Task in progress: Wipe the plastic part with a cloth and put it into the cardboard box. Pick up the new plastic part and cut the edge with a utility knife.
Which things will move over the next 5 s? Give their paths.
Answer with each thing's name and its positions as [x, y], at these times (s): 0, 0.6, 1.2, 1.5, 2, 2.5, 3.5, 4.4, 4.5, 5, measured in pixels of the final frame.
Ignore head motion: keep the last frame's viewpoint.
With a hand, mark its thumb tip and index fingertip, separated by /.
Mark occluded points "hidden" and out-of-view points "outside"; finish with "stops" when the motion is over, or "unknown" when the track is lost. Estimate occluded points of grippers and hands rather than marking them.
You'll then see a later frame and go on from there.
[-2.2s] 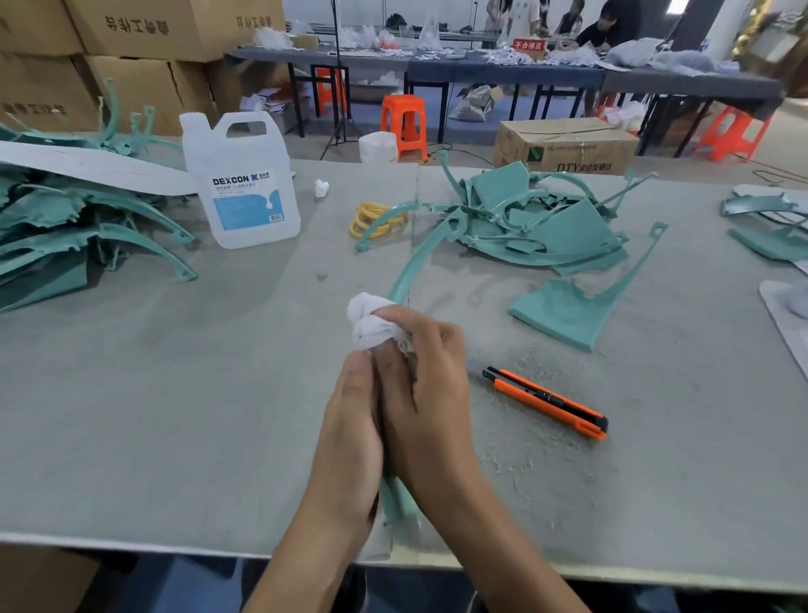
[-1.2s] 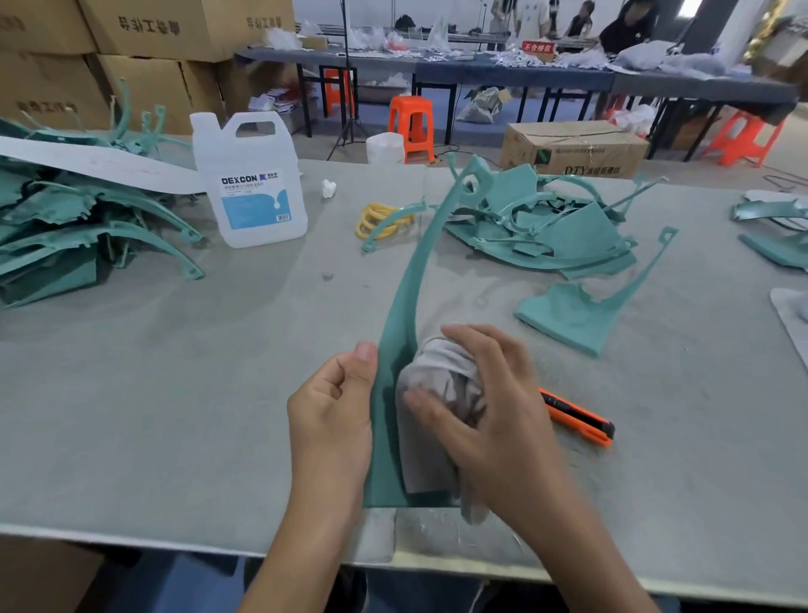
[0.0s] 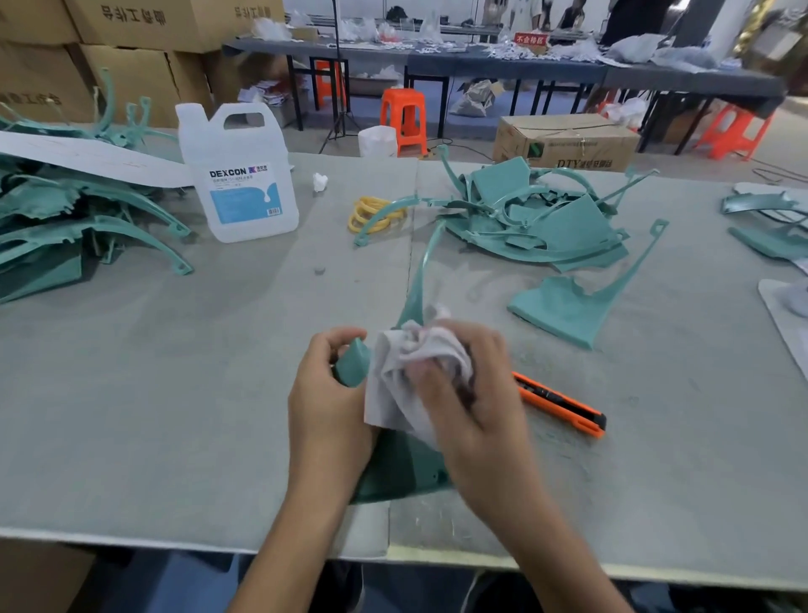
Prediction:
teal plastic part with long curved arm: [394, 449] [337, 414] [221, 471] outside hidden hidden hidden hidden hidden hidden
white cloth: [410, 373] [601, 346] hidden hidden hidden [587, 325] [610, 320] stops
teal plastic part with long curved arm: [567, 311] [567, 311] [567, 311] [567, 311] [567, 311] [567, 311] [567, 311] [563, 260] [579, 236] [451, 361]
left hand: [396, 356]/[369, 339] [299, 331]/[334, 358] [94, 464]/[213, 450] outside outside [287, 423]/[300, 414] [339, 421]/[354, 413] [341, 422]/[355, 408] [341, 419]/[357, 407] [448, 422]/[426, 363]
right hand: [420, 357]/[419, 348] [607, 356]/[643, 304] [280, 515]/[268, 488] [229, 521]/[215, 471] [384, 444]/[372, 431] [598, 349]/[627, 328] [626, 246]/[618, 246] [595, 230]/[609, 225] [604, 201]/[622, 194] [516, 251]/[500, 282]

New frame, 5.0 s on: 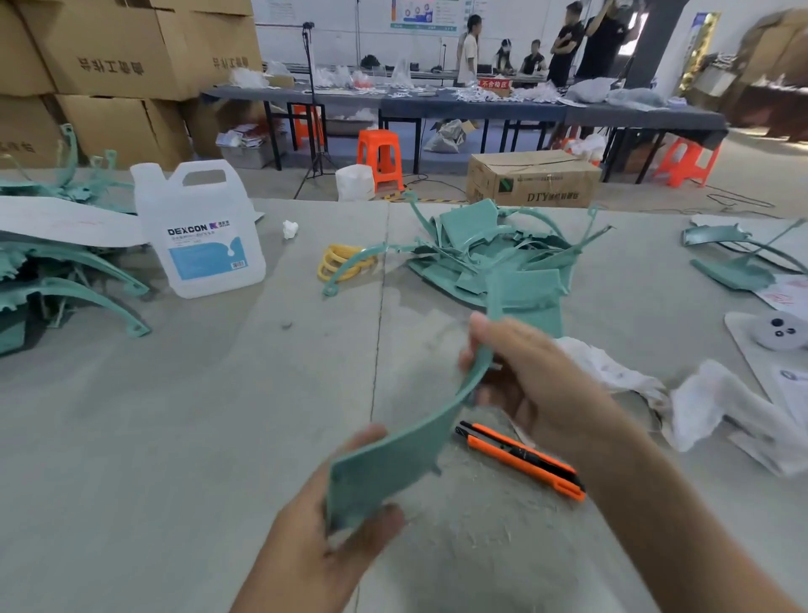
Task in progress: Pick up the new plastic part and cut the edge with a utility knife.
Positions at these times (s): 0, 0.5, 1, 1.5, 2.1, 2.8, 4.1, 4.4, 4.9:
teal plastic part with long curved arm: [401, 458] [323, 443] [313, 471] [315, 449] [309, 455] [311, 464] [287, 447] [292, 481] [300, 491]
orange and black utility knife: [520, 459] [507, 449] [474, 469] [344, 494] [341, 485] [345, 499] [361, 402] [290, 460] [401, 393]
left hand: [409, 514]/[382, 447] [291, 447]/[317, 439] [295, 479]/[245, 441] [301, 467]/[315, 458] [294, 477]/[294, 497] [299, 496]/[307, 496] [253, 460]/[267, 455] [266, 473]/[281, 460] [260, 514]/[278, 490]
right hand: [471, 320]/[460, 349] [508, 460]/[510, 436] [481, 506]/[473, 477] [361, 549]/[348, 460] [357, 515]/[340, 448] [367, 518]/[336, 461] [370, 416]/[372, 405] [301, 473]/[299, 442] [407, 399]/[406, 401]

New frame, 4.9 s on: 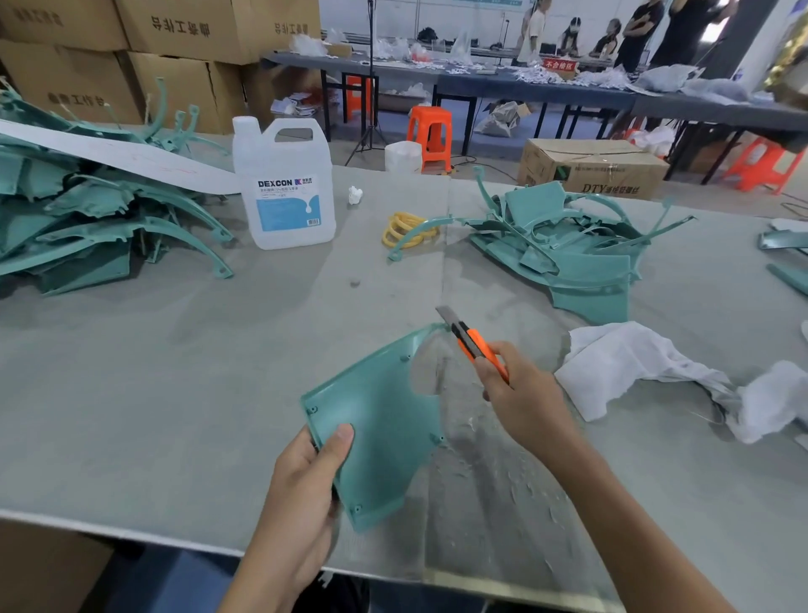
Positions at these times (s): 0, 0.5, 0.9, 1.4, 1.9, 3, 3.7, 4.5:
teal plastic part with long curved arm: [376, 426] [405, 467] [441, 503] [442, 510] [441, 511] [391, 432] [391, 436] [393, 440]
orange and black utility knife: [478, 350] [499, 373] [487, 375] [469, 412] [490, 387] [536, 334] [487, 380] [484, 415]
left hand: [351, 435]/[364, 419] [369, 448]/[342, 406] [469, 451]/[411, 443] [468, 455]/[409, 443] [470, 459]/[407, 446] [412, 375]/[382, 376] [408, 391]/[370, 390] [388, 420]/[363, 438]
right hand: [480, 357]/[477, 360] [463, 358]/[482, 363] [467, 375]/[482, 373] [470, 410]/[482, 416] [488, 383]/[505, 393] [538, 344]/[534, 340] [488, 383]/[488, 391] [489, 425]/[486, 427]

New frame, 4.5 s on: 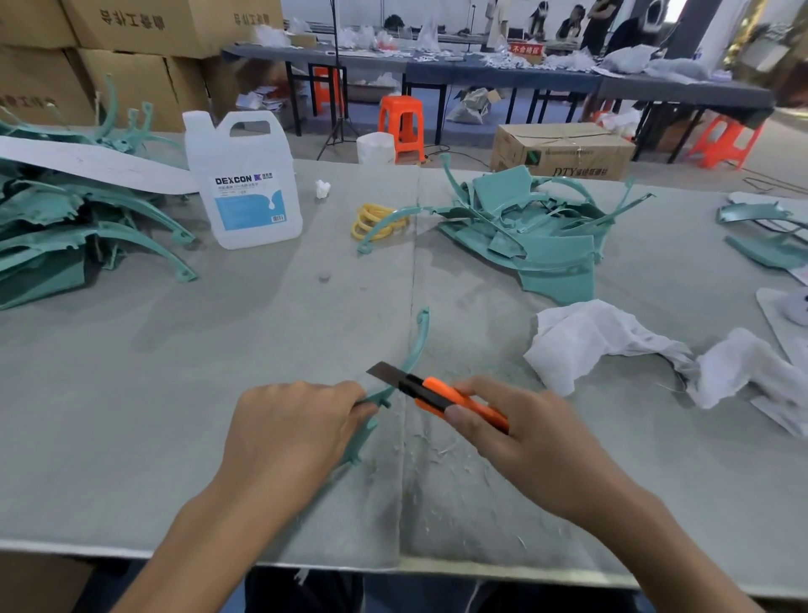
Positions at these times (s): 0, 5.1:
teal plastic part with long curved arm: [361, 432] [303, 502]
orange and black utility knife: [448, 401] [434, 334]
right hand: [453, 410]/[451, 413] [417, 356]/[435, 367]

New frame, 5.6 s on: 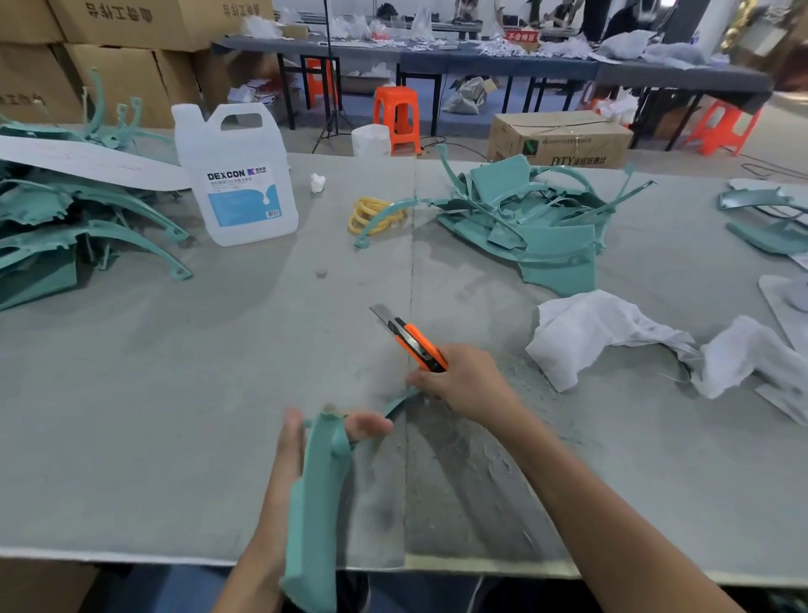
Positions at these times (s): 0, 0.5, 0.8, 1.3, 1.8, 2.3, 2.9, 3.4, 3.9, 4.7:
teal plastic part with long curved arm: [319, 493] [345, 493] [350, 498] [345, 507] [345, 506] [346, 501] [319, 505] [407, 440] [405, 434] [404, 433]
orange and black utility knife: [419, 345] [454, 349] [467, 384] [475, 375] [462, 383] [488, 354] [368, 388] [435, 400] stops
left hand: [305, 408]/[390, 434] [351, 416]/[358, 434] [358, 419]/[367, 439] [346, 417]/[360, 437] [345, 414]/[361, 435] [341, 406]/[358, 428] [294, 431]/[314, 446] [375, 433]/[366, 416] [428, 490]/[411, 431] [418, 493]/[414, 431]
right hand: [409, 377]/[439, 385] [451, 357]/[459, 364] [466, 389]/[475, 393] [473, 381]/[485, 390] [464, 391]/[471, 393] [485, 367]/[489, 359] [362, 406]/[385, 424] [440, 409]/[439, 399] [435, 406]/[434, 393] [434, 410]/[432, 397]

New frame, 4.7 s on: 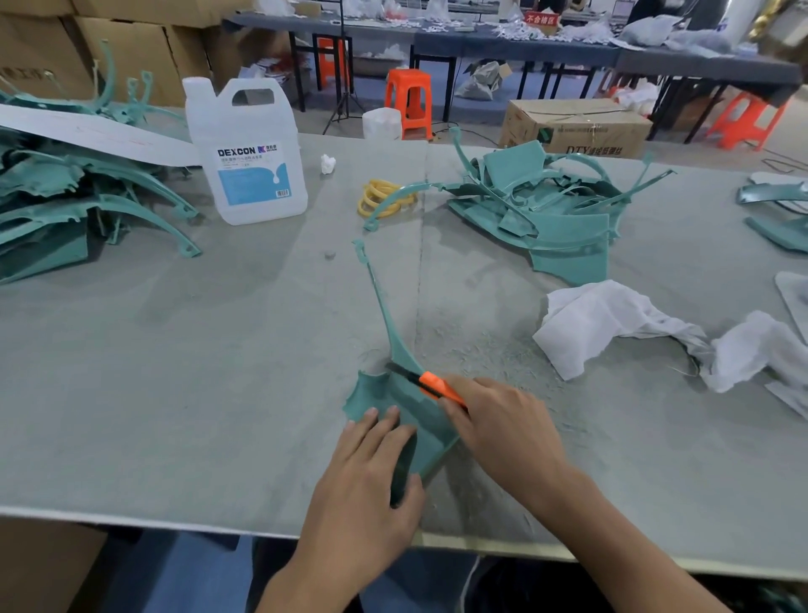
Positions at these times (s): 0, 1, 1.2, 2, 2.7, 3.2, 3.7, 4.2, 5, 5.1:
teal plastic part with long curved arm: [409, 415] [401, 395] [403, 393] [416, 401] [411, 398] stops
orange and black utility knife: [437, 386] [421, 378] [433, 372] [447, 371] [417, 377] [419, 375] [417, 374] [429, 366] [414, 385] [415, 385]
left hand: [421, 473]/[419, 413] [440, 454]/[431, 408] [440, 455]/[433, 409] [439, 460]/[434, 414] [409, 447]/[419, 407] stops
right hand: [439, 393]/[438, 381] [422, 385]/[427, 377] [436, 380]/[442, 382] [451, 378]/[457, 379] [419, 385]/[428, 378] [423, 388]/[429, 377] [418, 383]/[428, 375] [431, 377]/[440, 374] [413, 394]/[425, 388] [412, 394]/[427, 389]

